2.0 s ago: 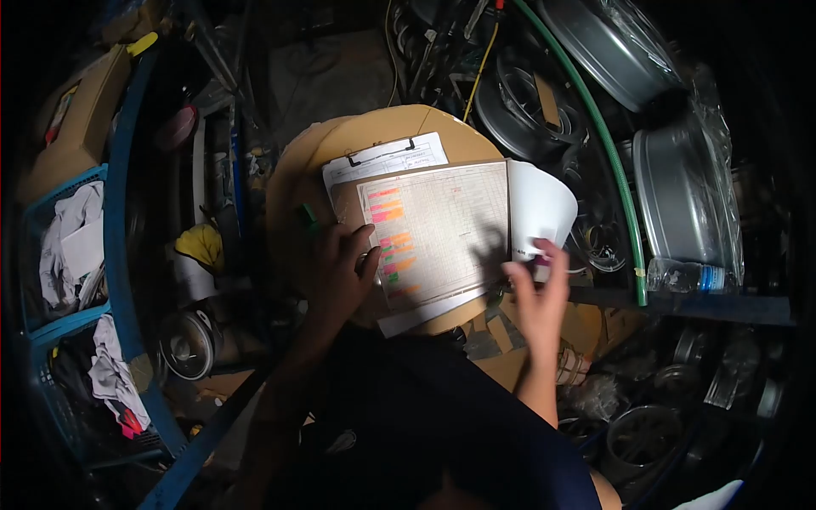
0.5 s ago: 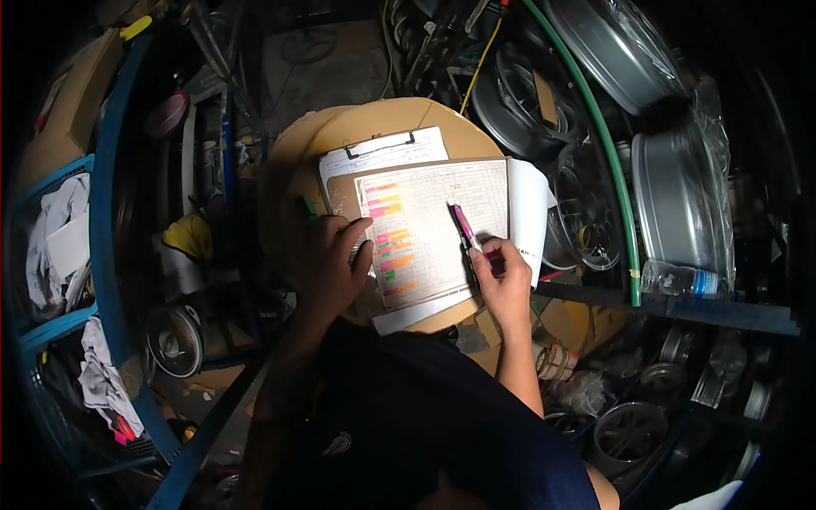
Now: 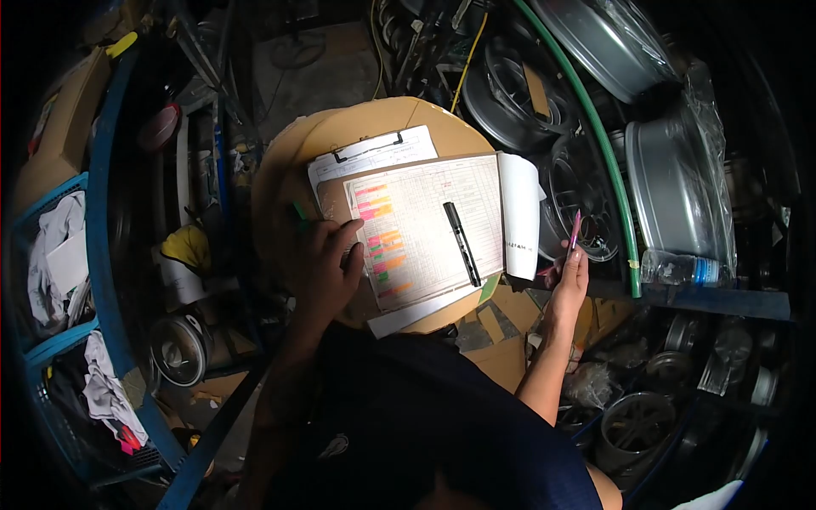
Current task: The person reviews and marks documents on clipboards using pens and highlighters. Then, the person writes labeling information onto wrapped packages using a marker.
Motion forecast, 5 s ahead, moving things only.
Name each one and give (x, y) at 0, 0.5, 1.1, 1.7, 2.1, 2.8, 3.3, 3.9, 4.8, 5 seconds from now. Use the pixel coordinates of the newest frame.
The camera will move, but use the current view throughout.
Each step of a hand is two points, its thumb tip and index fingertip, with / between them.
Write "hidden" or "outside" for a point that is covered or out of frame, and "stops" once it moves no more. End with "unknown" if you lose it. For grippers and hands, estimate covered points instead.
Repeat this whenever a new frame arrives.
pink pen: (574, 237) (436, 232) (436, 206) (440, 200) stops
green highlighter: (298, 213) (298, 213) (314, 230) (385, 278) (429, 272) (555, 224) (458, 238) (412, 211) (394, 212) (394, 209)
left hand: (360, 249)/(360, 223) (359, 243)/(361, 216) (337, 257)/(348, 221) (397, 314)/(391, 236) (409, 298)/(402, 303) (392, 328)/(388, 337) (365, 217)/(362, 202) (354, 225)/(353, 212) (356, 221)/(342, 194) (357, 218)/(346, 193)
right hand: (573, 249)/(561, 244) (441, 257)/(434, 249) (450, 235)/(454, 212) (398, 302)/(387, 278) (415, 272)/(411, 262) (584, 211)/(563, 215) (455, 246)/(451, 226) (400, 224)/(402, 207) (379, 216)/(389, 198) (381, 214)/(390, 198)

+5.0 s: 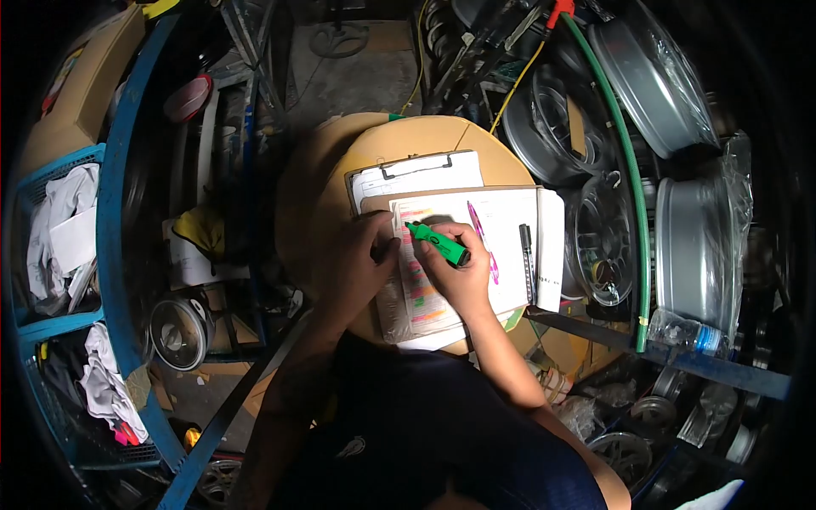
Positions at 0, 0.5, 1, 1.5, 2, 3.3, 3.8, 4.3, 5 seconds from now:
pink pen: (482, 238) (482, 238) (482, 238) (482, 238) (482, 238) (483, 234) (485, 226) (454, 236) (520, 259)
green highlighter: (440, 244) (444, 241) (442, 238) (449, 241) (416, 269) (413, 263) (403, 259) (405, 264) (396, 260)
left hand: (398, 244)/(392, 216) (396, 245)/(392, 220) (398, 246)/(391, 217) (399, 244)/(390, 214) (392, 254)/(390, 213) (398, 256)/(410, 235) (396, 251)/(405, 239) stops
right hand: (424, 245)/(436, 230) (426, 242)/(440, 230) (426, 237)/(441, 228) (431, 240)/(445, 229) (405, 276)/(415, 258) (480, 247)/(496, 215) (477, 232)/(461, 215) (430, 232)/(431, 222) (499, 259)/(495, 240)

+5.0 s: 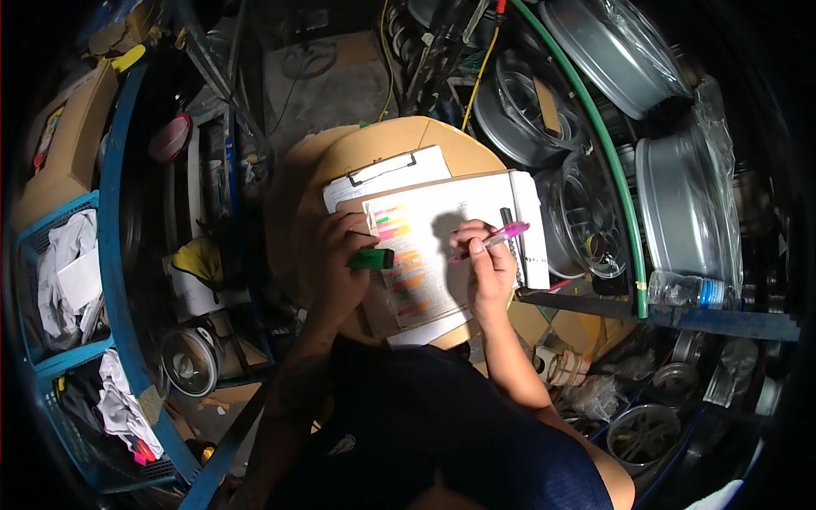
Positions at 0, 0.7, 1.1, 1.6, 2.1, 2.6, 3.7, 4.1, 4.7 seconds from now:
pink pen: (491, 240) (469, 249) (456, 256) (456, 256) (408, 260) (376, 248) (374, 257) hidden hidden
black marker: (513, 246) (513, 246) (512, 242) (484, 254) (434, 295) (537, 295) (557, 298) (549, 299) (520, 278)
green highlighter: (370, 259) (361, 254) (362, 253) (368, 260) (392, 269) (357, 275) (356, 267) (381, 278) (430, 292)
left hand: (366, 250)/(373, 243) (368, 246)/(371, 242) (369, 243)/(370, 241) (384, 259)/(375, 237) (410, 281)/(412, 279) (367, 262)/(382, 266) (375, 282)/(383, 252) (390, 299)/(395, 252) (430, 320)/(442, 259)
right hand: (467, 243)/(461, 225) (463, 276)/(476, 239) (518, 259)/(529, 238) (491, 274)/(497, 259) (441, 305)/(448, 290) (561, 274)/(546, 267) (535, 290)/(539, 293) (528, 292)/(530, 292) (504, 281)/(505, 268)

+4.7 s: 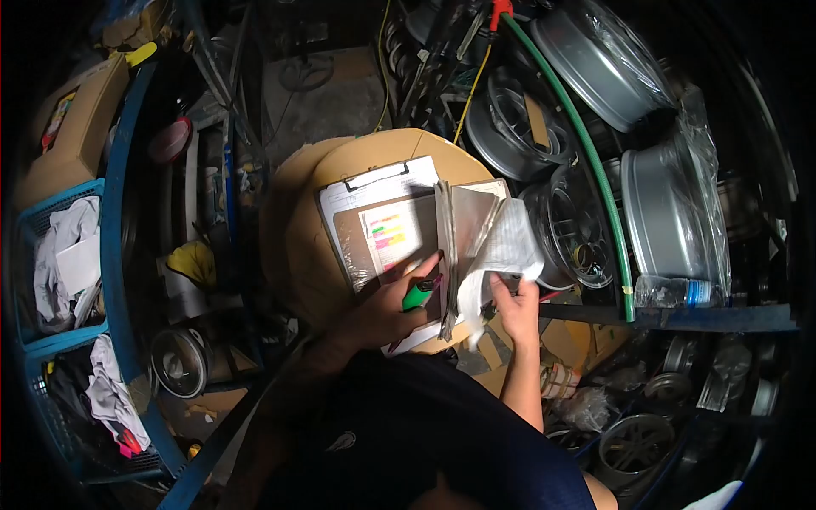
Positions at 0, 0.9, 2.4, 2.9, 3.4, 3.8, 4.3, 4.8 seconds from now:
pink pen: hidden (398, 269) (377, 259) stops
black marker: (507, 283) (511, 281) (473, 283) (467, 281) (469, 283) (452, 276) (429, 261) (445, 259)
green highlighter: (420, 292) (394, 289) (372, 278) (369, 278) (369, 276) (369, 277) (374, 281) (366, 276)
left hand: (420, 318)/(432, 261) (401, 295)/(397, 243) (382, 281)/(375, 239) (383, 279)/(376, 237) (382, 280)/(375, 240) (380, 278)/(374, 240) (387, 284)/(395, 243) (380, 280)/(378, 239)
right hand: (491, 284)/(493, 272) (479, 287)/(486, 257) (450, 286)/(455, 279) (442, 283)/(446, 252) (442, 290)/(449, 251) (420, 285)/(439, 227) (399, 283)/(418, 222) (421, 264)/(421, 235)

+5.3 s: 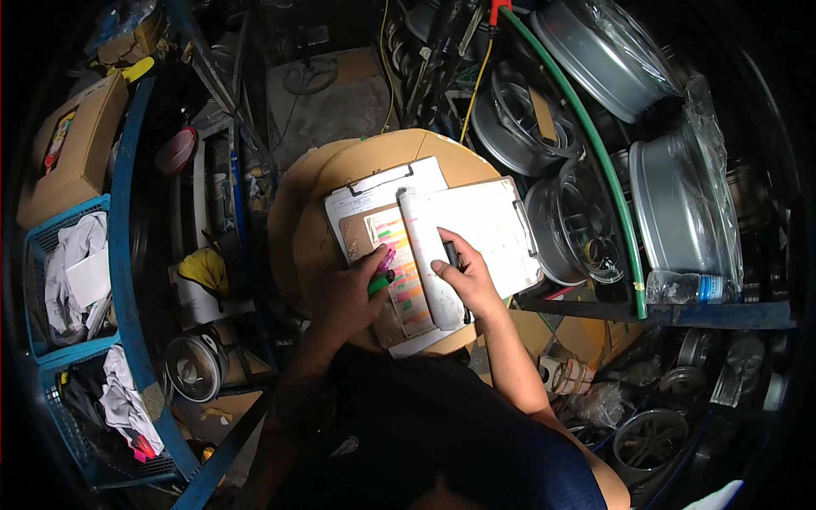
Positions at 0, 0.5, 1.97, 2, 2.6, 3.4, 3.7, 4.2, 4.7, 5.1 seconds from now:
brown clipboard with highlighted papers: (440, 259) (439, 259) (440, 258) (439, 258) (440, 260) (460, 256) (530, 277) (549, 323) (573, 324) (552, 321)
pink pen: (385, 261) (385, 263) (398, 290) (398, 289) (397, 286) (437, 307) (516, 371) (403, 291) hidden hidden
black marker: (454, 261) (451, 261) (534, 271) (534, 272) (534, 271) (534, 278) hidden hidden hidden hidden
green highlighter: (379, 283) (378, 284) (381, 304) (380, 304) (382, 307) (422, 337) (486, 393) (388, 328) hidden hidden
left hand: (388, 289)/(387, 248) (390, 288)/(387, 252) (390, 313)/(408, 270) (390, 314)/(408, 271) (389, 311)/(402, 269) (423, 334)/(438, 285) (478, 380)/(512, 350) (391, 330)/(406, 303) (305, 403)/(296, 384) (322, 324)/(318, 305)
right hand: (433, 265)/(432, 234) (431, 265)/(429, 234) (523, 251)/(540, 243) (522, 252)/(541, 243) (522, 254)/(540, 243) (529, 240)/(539, 250) (569, 269)/(554, 279) (573, 292)/(555, 291) (571, 301)/(550, 301) (571, 287)/(551, 290)

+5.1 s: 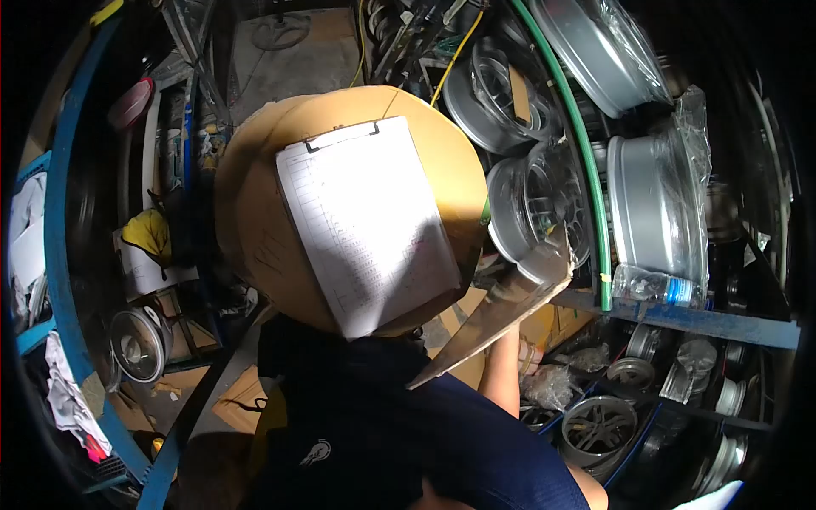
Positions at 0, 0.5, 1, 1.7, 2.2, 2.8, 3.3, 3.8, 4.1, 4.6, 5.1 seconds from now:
brown clipboard with highlighted papers: (513, 303) (502, 321) (537, 325) (408, 242) stops
black marker: hidden hidden hidden (506, 260) (505, 260) (413, 272) (482, 256) (420, 278) (409, 284) (398, 288) (431, 272)
left hand: (268, 295)/(263, 274) (284, 236)/(280, 219) (281, 236)/(277, 221) (283, 232)/(280, 221) (287, 229)/(283, 222) (290, 229)/(286, 225) (292, 225)/(288, 224) (291, 229)/(287, 231) (278, 307)/(273, 308) (245, 379)/(240, 380) (224, 316)/(219, 316)
right hand: (537, 271)/(513, 271) (536, 286)/(512, 280) (525, 293)/(501, 289) (502, 241)/(505, 250) (498, 248)/(509, 251) (402, 300)/(389, 269) (475, 253)/(480, 237) (364, 299)/(371, 257) (351, 297)/(362, 271) (368, 285)/(374, 274) (406, 277)/(404, 271)

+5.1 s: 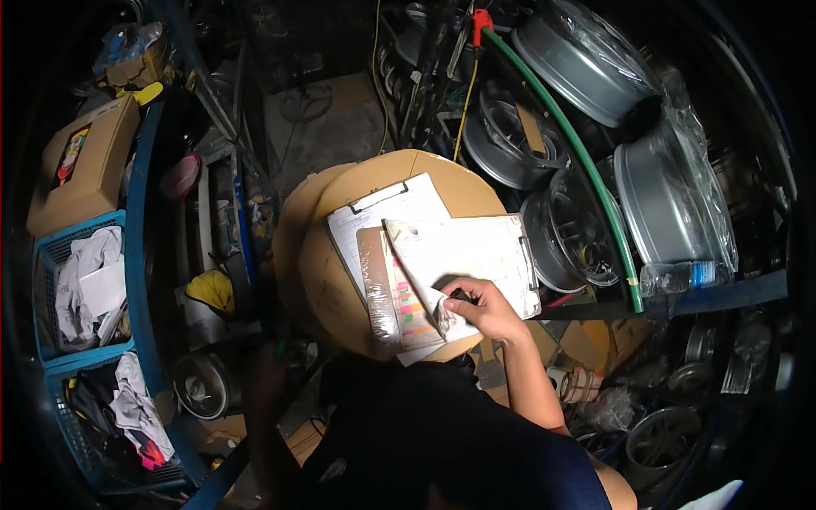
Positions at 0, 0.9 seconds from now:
black marker: (464, 298) (494, 331)
green highlighter: (281, 349) (398, 310)
left hand: (292, 350)/(287, 353) (398, 320)/(400, 297)
right hand: (444, 305)/(442, 301) (489, 299)/(485, 293)

